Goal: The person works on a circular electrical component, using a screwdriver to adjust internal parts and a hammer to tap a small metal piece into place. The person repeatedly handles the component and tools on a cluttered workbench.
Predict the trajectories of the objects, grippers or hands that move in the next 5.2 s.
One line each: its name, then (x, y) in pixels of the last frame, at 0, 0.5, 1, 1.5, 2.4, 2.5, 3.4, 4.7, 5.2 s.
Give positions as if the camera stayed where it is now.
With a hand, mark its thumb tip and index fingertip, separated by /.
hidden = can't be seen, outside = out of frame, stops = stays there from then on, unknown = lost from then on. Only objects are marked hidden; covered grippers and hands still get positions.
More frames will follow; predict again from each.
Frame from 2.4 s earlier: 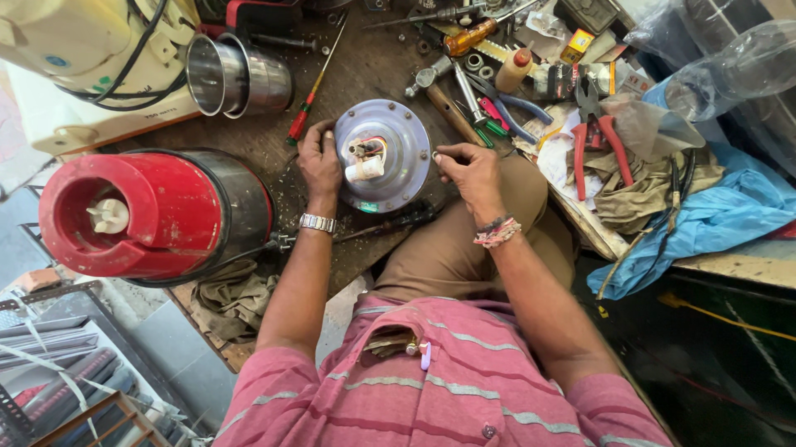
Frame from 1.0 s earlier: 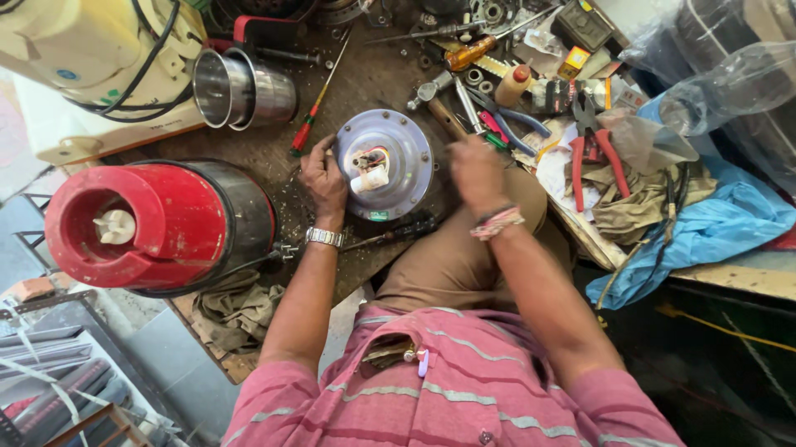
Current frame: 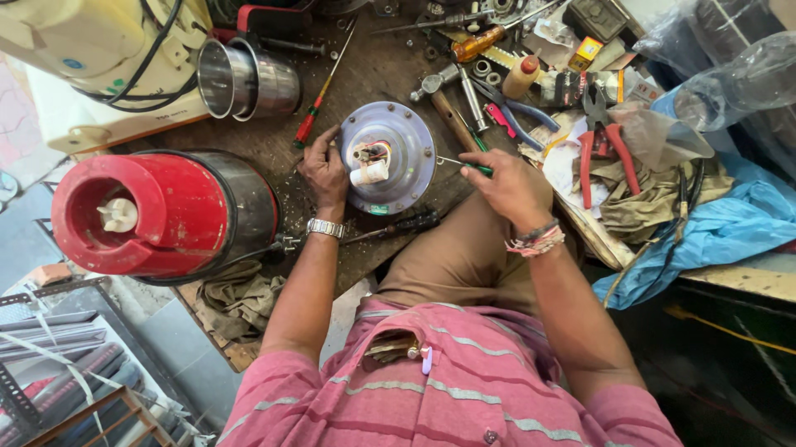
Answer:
small green-handled screwdriver: (470, 165) (448, 157) hidden hidden (470, 153) (470, 156) (434, 199) (434, 199) (462, 162)
right hand: (465, 171)/(464, 157) (462, 171)/(448, 155) (470, 173)/(449, 155) (458, 169)/(437, 154) (446, 171)/(444, 169) (446, 171)/(445, 171) (439, 147)/(439, 141) (451, 171)/(455, 166) (467, 173)/(462, 159)

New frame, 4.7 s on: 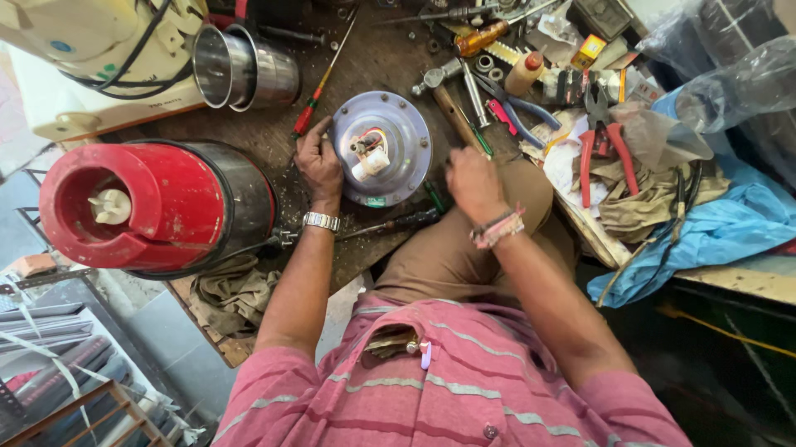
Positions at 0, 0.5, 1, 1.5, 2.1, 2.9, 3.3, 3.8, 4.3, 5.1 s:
small green-handled screwdriver: (434, 195) (462, 158) (445, 157) (447, 164) (456, 165) (467, 166) stops
small metal ring: hidden (449, 168) (449, 168) (449, 168) (449, 168) (449, 168) (449, 168) (455, 132) (443, 142) (438, 151)
left hand: (323, 138)/(326, 119) (322, 139)/(327, 115) (324, 140)/(331, 114) (338, 124)/(342, 108) (336, 123)/(342, 103) stops
right hand: (449, 167)/(454, 162) (466, 169)/(461, 155) (457, 166)/(450, 156) (457, 171)/(449, 161) (458, 172)/(453, 163) (475, 126)/(470, 140) (459, 159)/(457, 157) (459, 130)/(463, 133) (444, 143)/(445, 139) (439, 150)/(443, 140)

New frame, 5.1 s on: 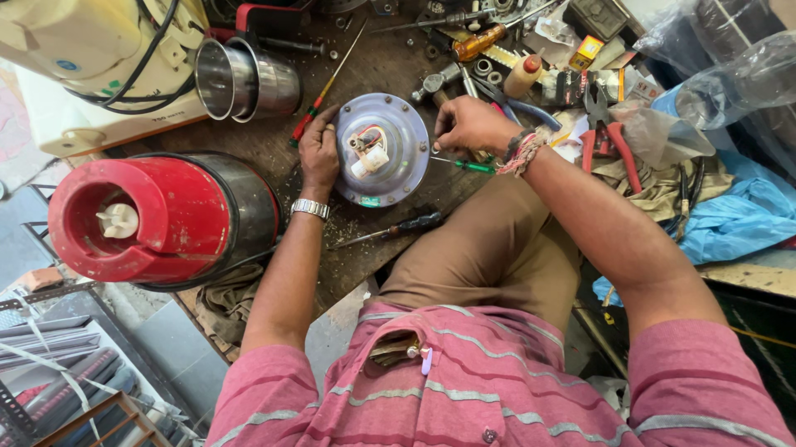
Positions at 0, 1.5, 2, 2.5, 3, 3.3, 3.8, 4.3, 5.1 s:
small green-handled screwdriver: (465, 164) (480, 144) (456, 184) stops
black-handled screwdriver: (392, 230) (392, 230) (392, 230) (392, 230) (392, 230) (392, 230) (397, 225) (472, 198) (487, 107)
small metal ring: (435, 149) (451, 134) stops
left hand: (328, 125)/(335, 107) (340, 125)/(345, 108) (333, 133)/(333, 113) (339, 135)/(337, 114) (341, 134)/(337, 113) (315, 114)/(306, 101) (389, 239)/(389, 220) (444, 216)/(443, 188) (347, 131)/(333, 112)
right hand: (438, 147)/(442, 137) (501, 142)/(500, 139) (463, 160)/(466, 146) (475, 128)/(482, 110) (470, 142)/(469, 131) (471, 140)/(471, 132) (471, 186)/(472, 176) (486, 207)/(528, 155) (495, 119)/(511, 67)

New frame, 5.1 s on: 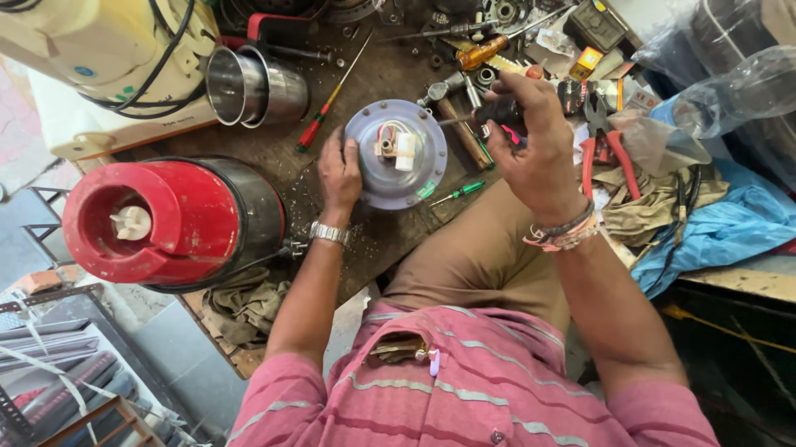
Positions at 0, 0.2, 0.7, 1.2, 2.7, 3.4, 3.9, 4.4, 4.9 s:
black-handled screwdriver: (485, 114) (476, 109) (468, 117) (442, 114) (437, 90) (444, 92) (464, 84) (445, 92) (466, 80)
left hand: (351, 139)/(338, 121) (347, 132)/(346, 116) (351, 122)/(356, 110) (352, 121)/(357, 110) (352, 120)/(359, 110) (357, 122)/(362, 112) (360, 126)/(362, 119) (354, 131)/(361, 123) (353, 127)/(358, 119)
right hand: (492, 125)/(506, 77) (487, 121)/(490, 81) (478, 128)/(471, 95) (439, 131)/(408, 91) (428, 71)/(425, 77) (433, 42)/(423, 60) (478, 40)/(468, 56) (442, 78)/(436, 94) (450, 41)/(455, 53)

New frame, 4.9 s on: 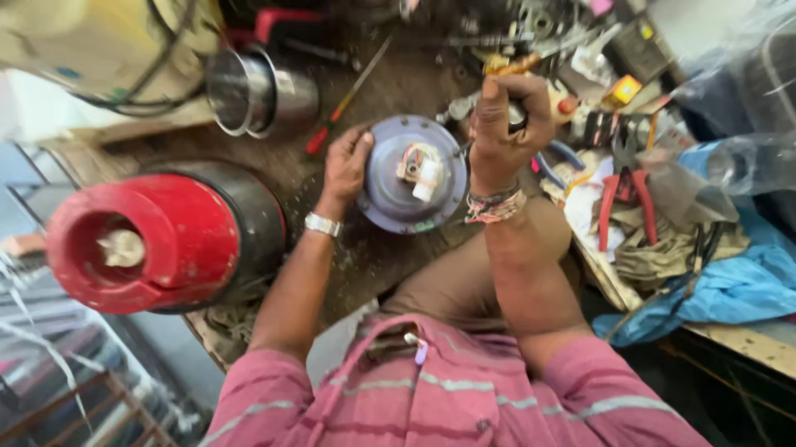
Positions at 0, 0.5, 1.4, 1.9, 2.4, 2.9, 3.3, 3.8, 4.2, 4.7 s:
black-handled screwdriver: (505, 119) (479, 139) (488, 141) (443, 244) (423, 255) stops
wooden-handled hammer: (478, 162) (478, 162) (478, 162) (478, 162) (478, 162) (478, 162) (478, 162) (478, 162) (478, 162) (471, 135)
right hand: (498, 85)/(499, 95) (484, 115)/(474, 122) (445, 135)/(466, 122) (390, 277)/(380, 262) (425, 197)/(450, 176) (477, 174)/(494, 176) (476, 177)/(485, 173) (513, 183)/(522, 174) (510, 202)/(515, 192) (485, 153)/(487, 127)

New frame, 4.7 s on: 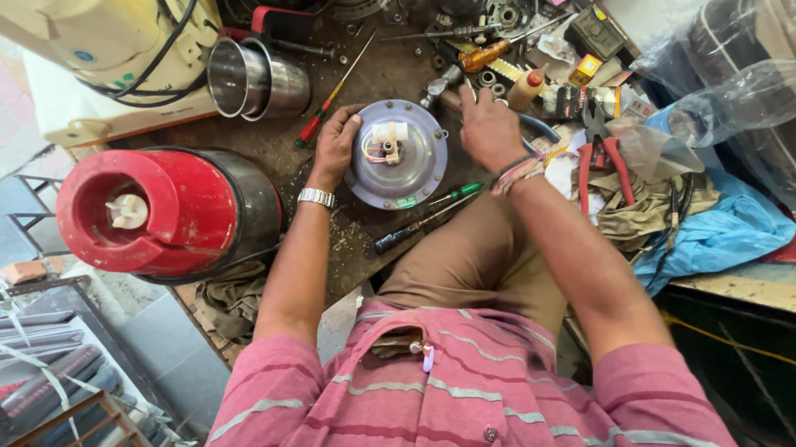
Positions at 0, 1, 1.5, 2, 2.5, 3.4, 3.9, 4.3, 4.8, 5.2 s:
wooden-handled hammer: (453, 99) (495, 110) (492, 123) (492, 123) (492, 123) (502, 119) (475, 153) (483, 148) (523, 151) (519, 150)
right hand: (468, 123)/(468, 98) (492, 145)/(493, 114) (388, 170)/(384, 109) (400, 160)/(389, 131) (386, 171)/(421, 149) (497, 137)/(506, 117) (475, 176)/(485, 138) (483, 171)/(485, 136) (474, 163)/(473, 142) (382, 166)/(386, 120)

